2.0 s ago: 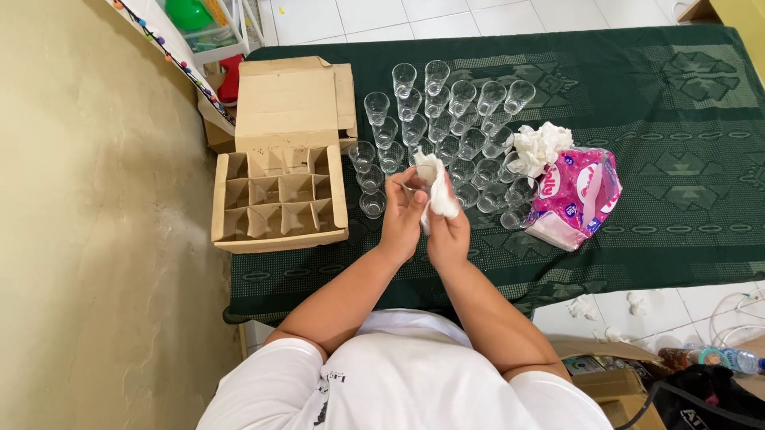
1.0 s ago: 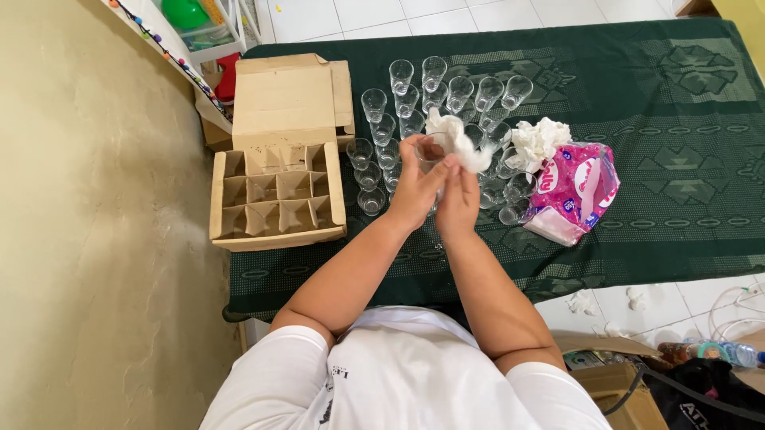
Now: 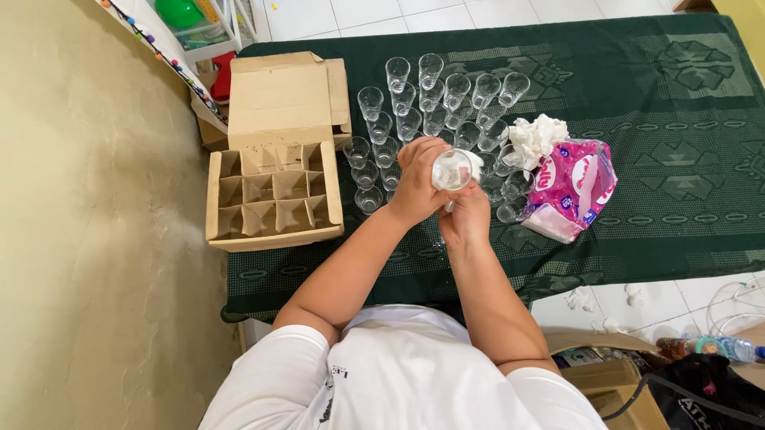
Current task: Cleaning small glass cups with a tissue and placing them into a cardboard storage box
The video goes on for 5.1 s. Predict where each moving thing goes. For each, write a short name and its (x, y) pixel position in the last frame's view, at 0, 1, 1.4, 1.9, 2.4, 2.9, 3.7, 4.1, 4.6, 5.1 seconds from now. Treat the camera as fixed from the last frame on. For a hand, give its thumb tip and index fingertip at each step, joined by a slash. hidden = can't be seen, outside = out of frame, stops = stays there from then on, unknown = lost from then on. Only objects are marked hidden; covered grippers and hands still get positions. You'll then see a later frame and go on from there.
small clear glass cup: (451, 170) (436, 167) (437, 170) (432, 165) (439, 178) (443, 179) (428, 172) (422, 185) (423, 191) (419, 195)
white tissue: (466, 166) (448, 163) (469, 159) (461, 175) (468, 167) (464, 160) (476, 169) (434, 165) (433, 191) (430, 193)
left hand: (467, 194)/(445, 147) (420, 167)/(436, 151) (462, 187)/(441, 154) (450, 183)/(439, 145) (458, 206)/(441, 154) (460, 211)/(443, 158) (453, 201)/(432, 148) (438, 200)/(429, 160) (415, 170)/(437, 172) (418, 172)/(427, 176)
right hand: (450, 177)/(457, 167) (449, 174)/(467, 141) (461, 182)/(453, 162) (449, 188)/(444, 170) (455, 181)/(455, 171) (459, 175)/(447, 174) (490, 175)/(478, 162) (447, 189)/(447, 181) (426, 210)/(416, 209) (404, 217)/(404, 208)

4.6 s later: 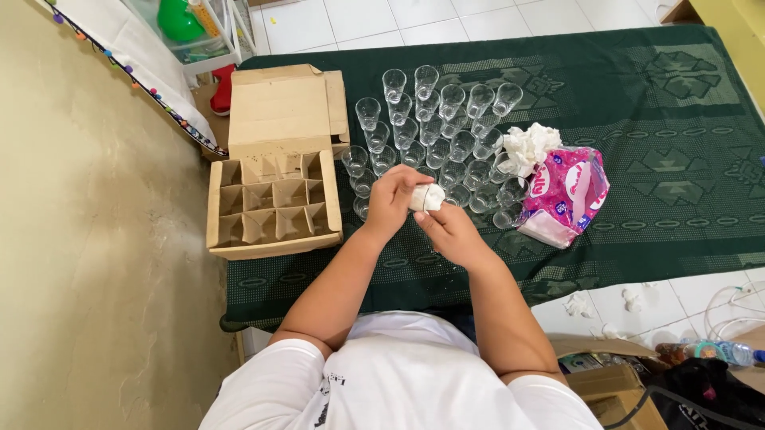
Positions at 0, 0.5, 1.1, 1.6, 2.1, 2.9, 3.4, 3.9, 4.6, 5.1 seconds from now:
small clear glass cup: (420, 197) (416, 201) (434, 185) (427, 191) (442, 188) (434, 197) (433, 197) (429, 189) (436, 177) (446, 189)
white tissue: (430, 197) (427, 199) (447, 185) (438, 196) (453, 189) (446, 202) (444, 198) (463, 191) (478, 165) (466, 187)
left hand: (411, 177)/(434, 178) (414, 178)/(424, 182) (429, 191)/(432, 170) (417, 172)/(426, 176) (430, 175)/(436, 177) (423, 184)/(427, 184) (421, 171)/(422, 212) (409, 165)/(423, 206) (425, 181)/(421, 171) (445, 206)/(439, 173)
right hand: (424, 216)/(413, 215) (402, 223)/(402, 214) (439, 195)/(434, 220) (421, 219)/(426, 215) (435, 209)/(444, 211) (429, 218)/(444, 215) (427, 210)/(442, 206) (438, 202)/(455, 196) (475, 177)/(498, 170) (484, 180)/(480, 173)

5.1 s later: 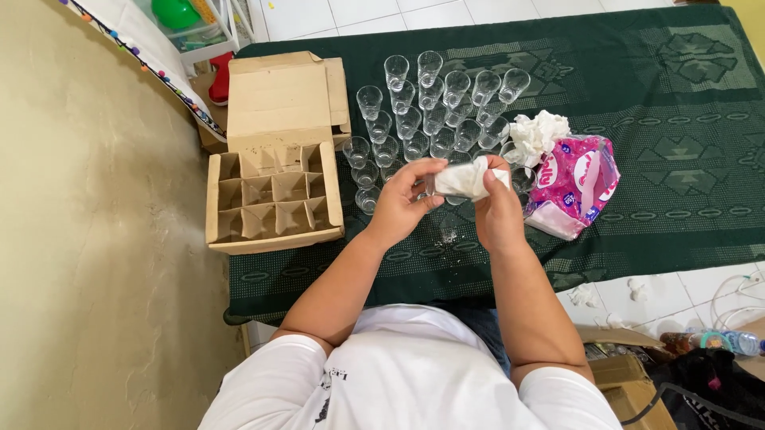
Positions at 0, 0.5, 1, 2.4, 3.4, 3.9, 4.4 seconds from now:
small clear glass cup: (448, 182) (442, 182) (436, 193) (428, 185) (441, 178) (434, 191) (443, 176)
white tissue: (469, 179) (458, 189) (443, 200) (436, 203) (457, 192) (446, 206) (459, 184)
left hand: (447, 199)/(440, 165) (440, 194)/(435, 160) (424, 167)/(428, 189) (413, 154)/(426, 187) (430, 181)/(433, 162) (425, 165)/(435, 194) (440, 188)/(435, 162)
right hand: (487, 172)/(483, 164) (453, 198)/(477, 162) (430, 216)/(429, 199) (424, 204)/(422, 175) (443, 187)/(454, 155) (429, 203)/(434, 177) (456, 179)/(462, 148)

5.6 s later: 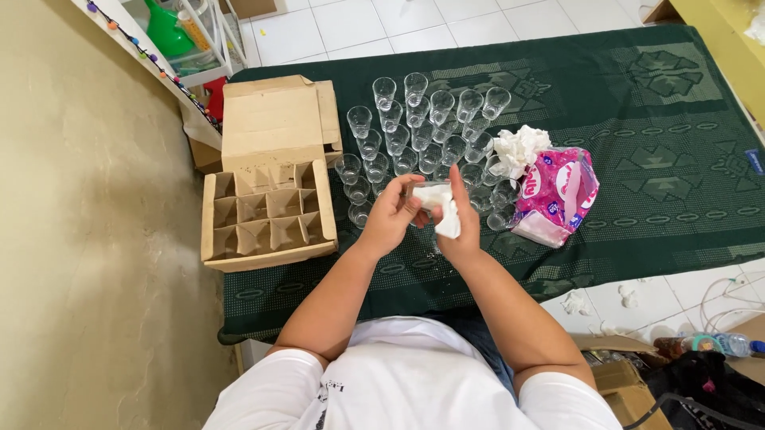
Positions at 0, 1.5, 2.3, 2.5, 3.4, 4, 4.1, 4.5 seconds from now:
small clear glass cup: (430, 193) (419, 202) (409, 190) (419, 194) (419, 195) (416, 193) (416, 191) (429, 197)
white tissue: (445, 208) (433, 221) (475, 184) (456, 194) (435, 201) (419, 212) (425, 207) (443, 197)
left hand: (417, 197)/(420, 179) (405, 174)/(416, 210) (386, 168)/(406, 185) (400, 177)/(410, 185) (417, 203)/(412, 184) (400, 181)/(410, 187) (413, 190)/(415, 178) (427, 207)/(429, 195)
right hand: (435, 211)/(456, 171) (426, 212)/(423, 193) (467, 185)/(477, 172) (447, 194)/(463, 177) (430, 210)/(446, 196) (430, 218)/(402, 196) (435, 217)/(417, 184) (440, 209)/(440, 168)

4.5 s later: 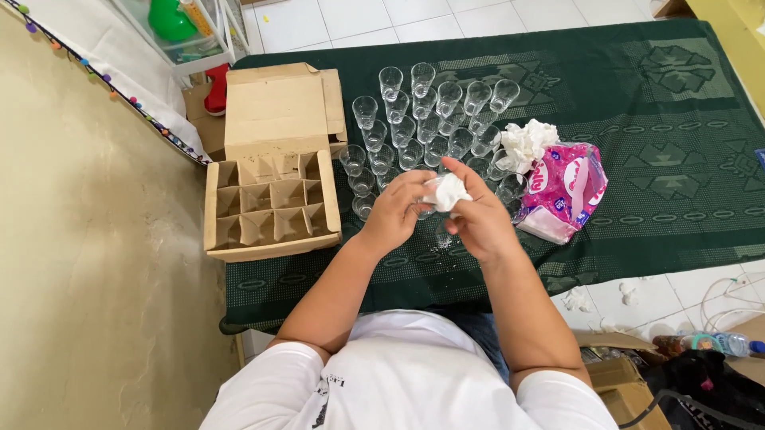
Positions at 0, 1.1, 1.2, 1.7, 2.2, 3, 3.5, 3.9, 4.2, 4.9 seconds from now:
small clear glass cup: (435, 191) (420, 201) (420, 201) (430, 187) (422, 196) (433, 174) (441, 162) (442, 166) (454, 154) (453, 148)
white tissue: (449, 191) (422, 211) (422, 211) (451, 186) (423, 209) (454, 171) (456, 162) (439, 172) (465, 152) (463, 145)
left hand: (433, 201)/(435, 189) (410, 175)/(416, 197) (410, 175)/(417, 197) (431, 199)/(425, 169) (413, 177)/(420, 196) (435, 186)/(434, 152) (438, 152)/(440, 155) (438, 138)/(443, 174) (445, 148)/(458, 136) (452, 146)/(452, 143)
right hand: (446, 204)/(447, 162) (441, 215)/(420, 208) (442, 217)/(421, 204) (443, 199)/(466, 157) (445, 218)/(444, 183) (449, 184)/(483, 142) (448, 179)/(490, 136) (463, 182)/(461, 142) (466, 169)/(495, 122) (472, 151)/(490, 118)

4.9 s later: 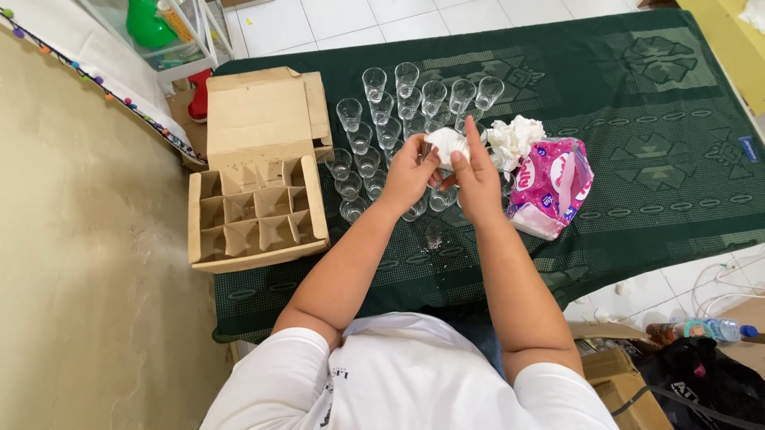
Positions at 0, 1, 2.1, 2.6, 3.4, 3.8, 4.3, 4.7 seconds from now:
small clear glass cup: (439, 148) (437, 171) (437, 185) (439, 175) (446, 192) (447, 196) (451, 192) (430, 178)
white tissue: (448, 146) (431, 181) (470, 171) (493, 160) (441, 155) (440, 167) (447, 167) (452, 183)
left hand: (438, 147)/(437, 143) (433, 145)/(434, 182) (425, 165)/(444, 182) (454, 201)/(441, 152) (452, 197)/(449, 168) (457, 198)/(453, 169) (463, 202)/(455, 165) (432, 175)/(421, 151)
right hand: (457, 152)/(473, 118) (439, 191)/(429, 171) (459, 179)/(487, 153) (491, 165)/(505, 163) (471, 161)/(451, 165) (467, 161)/(454, 181) (469, 156)/(457, 146) (445, 173)/(442, 162)

